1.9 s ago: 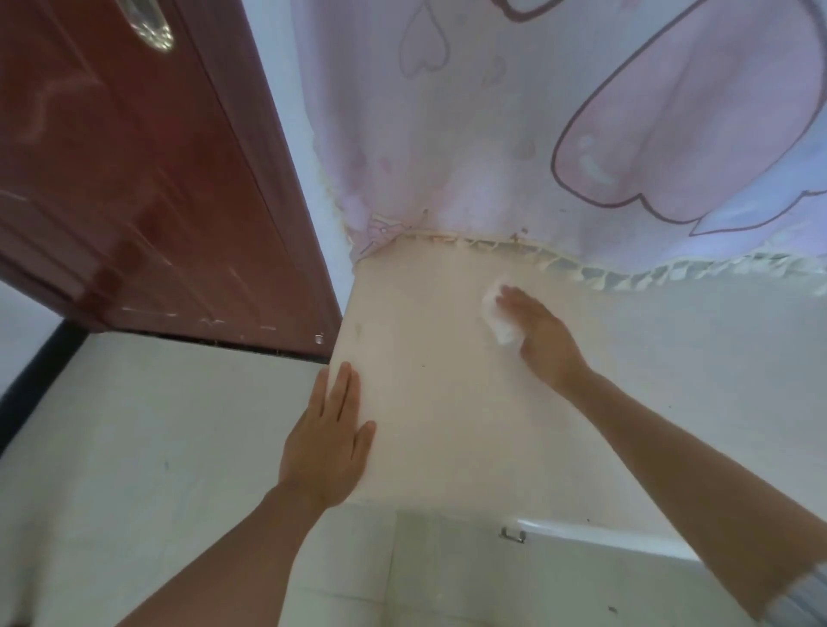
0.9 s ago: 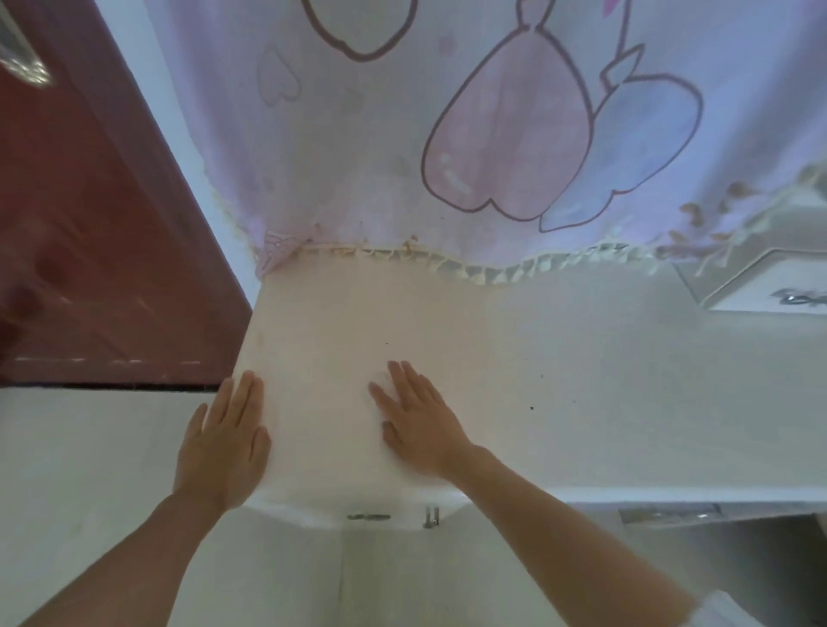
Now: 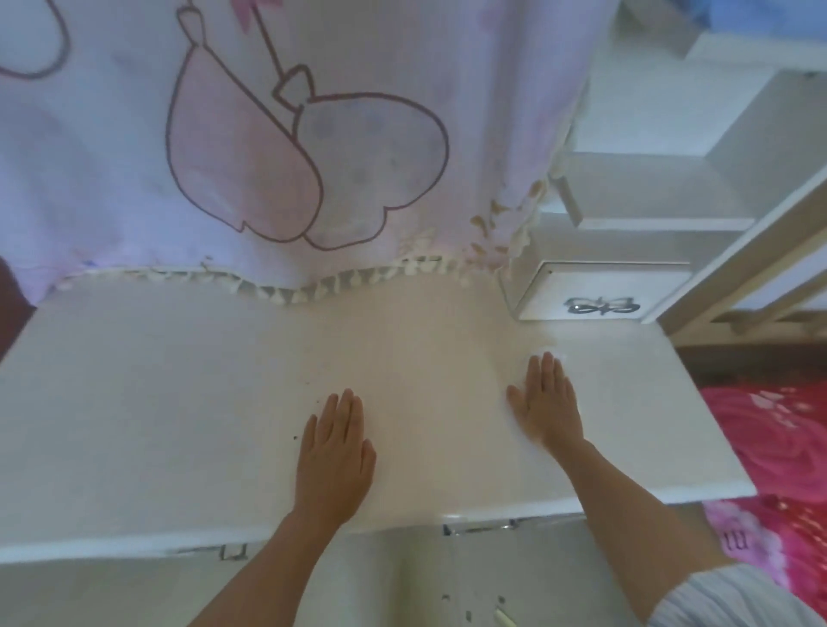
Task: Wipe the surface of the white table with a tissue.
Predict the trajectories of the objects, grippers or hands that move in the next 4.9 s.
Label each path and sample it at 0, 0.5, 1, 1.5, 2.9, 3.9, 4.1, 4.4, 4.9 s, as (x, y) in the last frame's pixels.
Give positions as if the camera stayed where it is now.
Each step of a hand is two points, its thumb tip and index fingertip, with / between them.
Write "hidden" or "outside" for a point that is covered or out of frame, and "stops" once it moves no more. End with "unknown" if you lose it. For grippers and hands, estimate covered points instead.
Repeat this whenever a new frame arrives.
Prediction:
white tissue: (554, 358) (628, 344) hidden hidden hidden (345, 432) (99, 461) outside hidden
left hand: (363, 444)/(351, 420) (376, 412)/(357, 412) (191, 530)/(171, 517) outside (343, 454)/(326, 456) (201, 576)/(138, 530) outside unknown
right hand: (513, 384)/(537, 354) (589, 355)/(629, 341) (425, 396)/(447, 367) (108, 493)/(172, 484) (537, 362)/(560, 345) (394, 484)/(362, 474) (63, 614)/(26, 607) unknown

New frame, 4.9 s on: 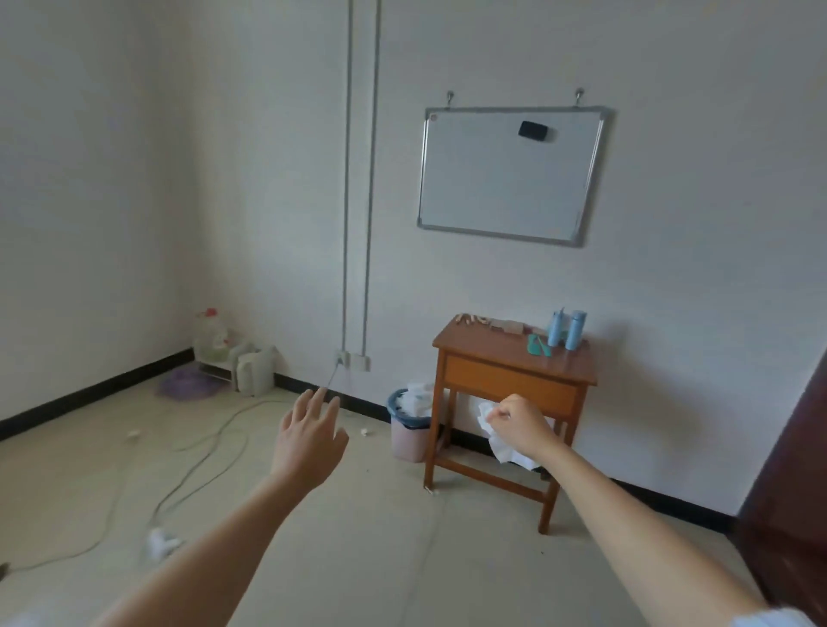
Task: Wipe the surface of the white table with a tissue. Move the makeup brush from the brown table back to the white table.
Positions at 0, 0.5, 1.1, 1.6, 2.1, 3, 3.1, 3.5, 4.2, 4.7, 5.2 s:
white tissue: (499, 437) (452, 410) (414, 385) (411, 371) (429, 362) (421, 391) stops
slim gold cosmetic tube: hidden hidden (458, 319) (458, 319) (458, 319) (458, 319) (458, 319) (458, 319) (458, 319) (455, 315) (450, 299)
left hand: (344, 420)/(336, 385) (376, 391)/(369, 368) (358, 347)/(350, 331) (342, 316)/(339, 305) (369, 297)/(367, 290) (405, 301)/(407, 302) (411, 301)/(413, 305) (431, 306)/(430, 312) (459, 316)/(454, 319) (453, 317)/(451, 317) (444, 302)/(441, 301)
right hand: (499, 418)/(502, 439) (473, 395)/(454, 382) (428, 349)/(415, 346) (407, 323)/(397, 320) (419, 314)/(413, 311) (436, 313)/(435, 313) (441, 311)/(440, 312) (459, 315)/(461, 315) (468, 321)/(471, 326) (467, 322)/(470, 323) (466, 310)/(470, 312)

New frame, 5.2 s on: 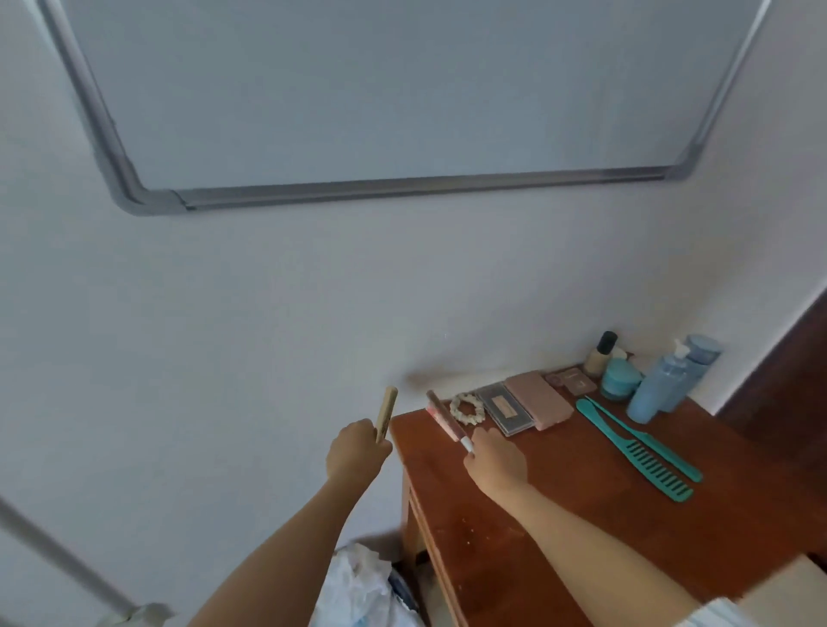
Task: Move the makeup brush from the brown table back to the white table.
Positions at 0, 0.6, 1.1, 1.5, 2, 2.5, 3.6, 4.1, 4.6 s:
slim gold cosmetic tube: (385, 414) (671, 477) outside hidden hidden hidden outside outside outside
brown and white makeup brush: (451, 423) outside hidden hidden hidden hidden hidden outside outside
left hand: (379, 439)/(374, 444) (660, 515)/(644, 503) outside unknown
right hand: (467, 446)/(471, 436) outside unknown

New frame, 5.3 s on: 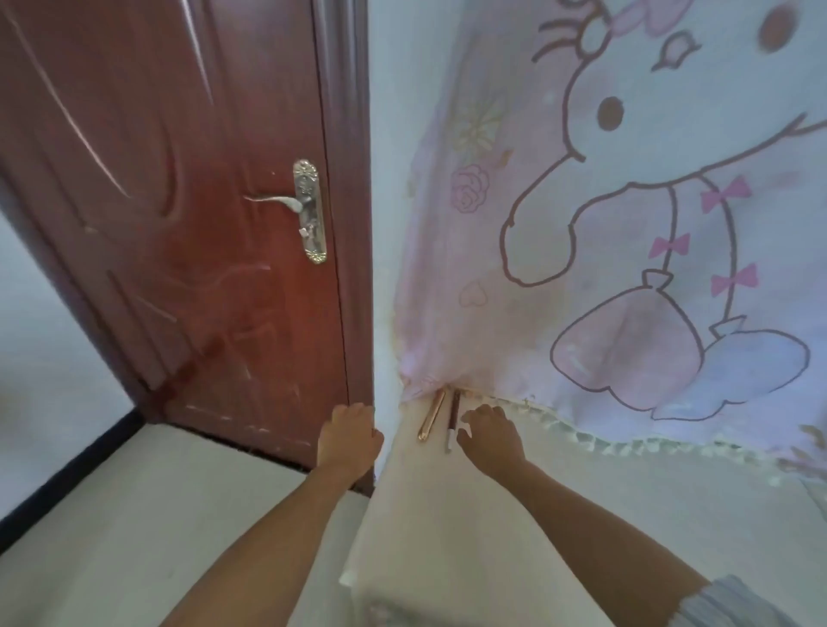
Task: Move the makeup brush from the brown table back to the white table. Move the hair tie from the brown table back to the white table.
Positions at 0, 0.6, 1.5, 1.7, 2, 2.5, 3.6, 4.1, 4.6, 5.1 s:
left hand: (375, 422)/(370, 407) outside unknown
right hand: (463, 423)/(464, 415) outside/(52, 611) unknown

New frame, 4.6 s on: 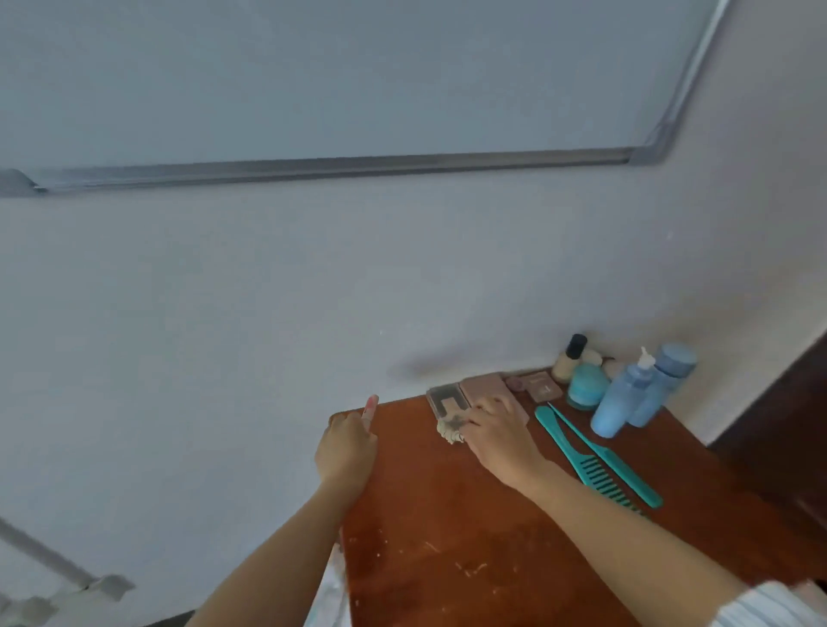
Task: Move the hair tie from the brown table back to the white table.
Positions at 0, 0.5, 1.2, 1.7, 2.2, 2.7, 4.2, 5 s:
small pink cosmetic tube: (370, 411) (634, 543) hidden hidden hidden hidden hidden hidden
cream scrunchie hair tie: (451, 428) outside hidden hidden hidden hidden hidden hidden
left hand: (358, 419)/(361, 417) (610, 549)/(599, 547) unknown
right hand: (481, 475)/(470, 457) outside unknown

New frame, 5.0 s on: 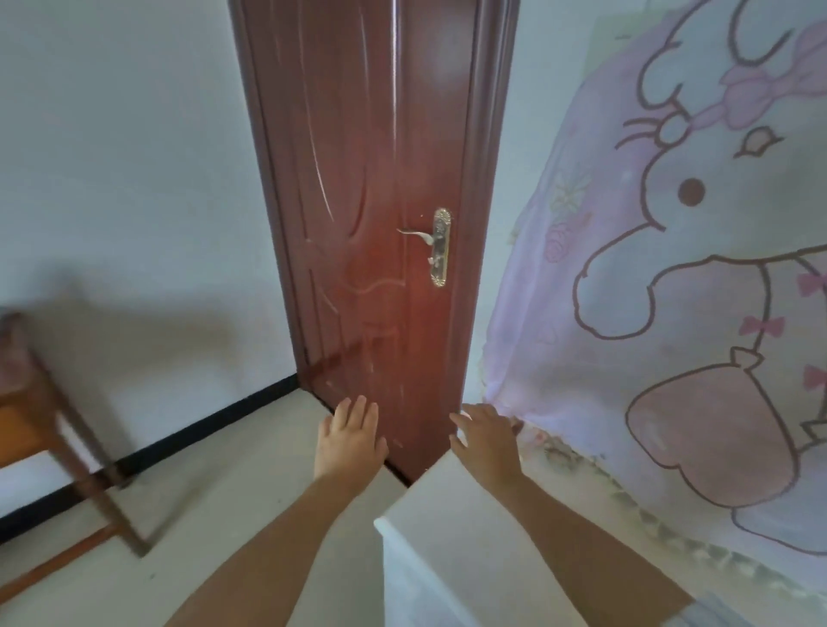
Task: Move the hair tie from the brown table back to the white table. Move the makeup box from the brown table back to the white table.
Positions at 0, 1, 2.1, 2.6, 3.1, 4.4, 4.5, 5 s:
right hand: (456, 473)/(453, 447) outside outside outside outside outside outside outside

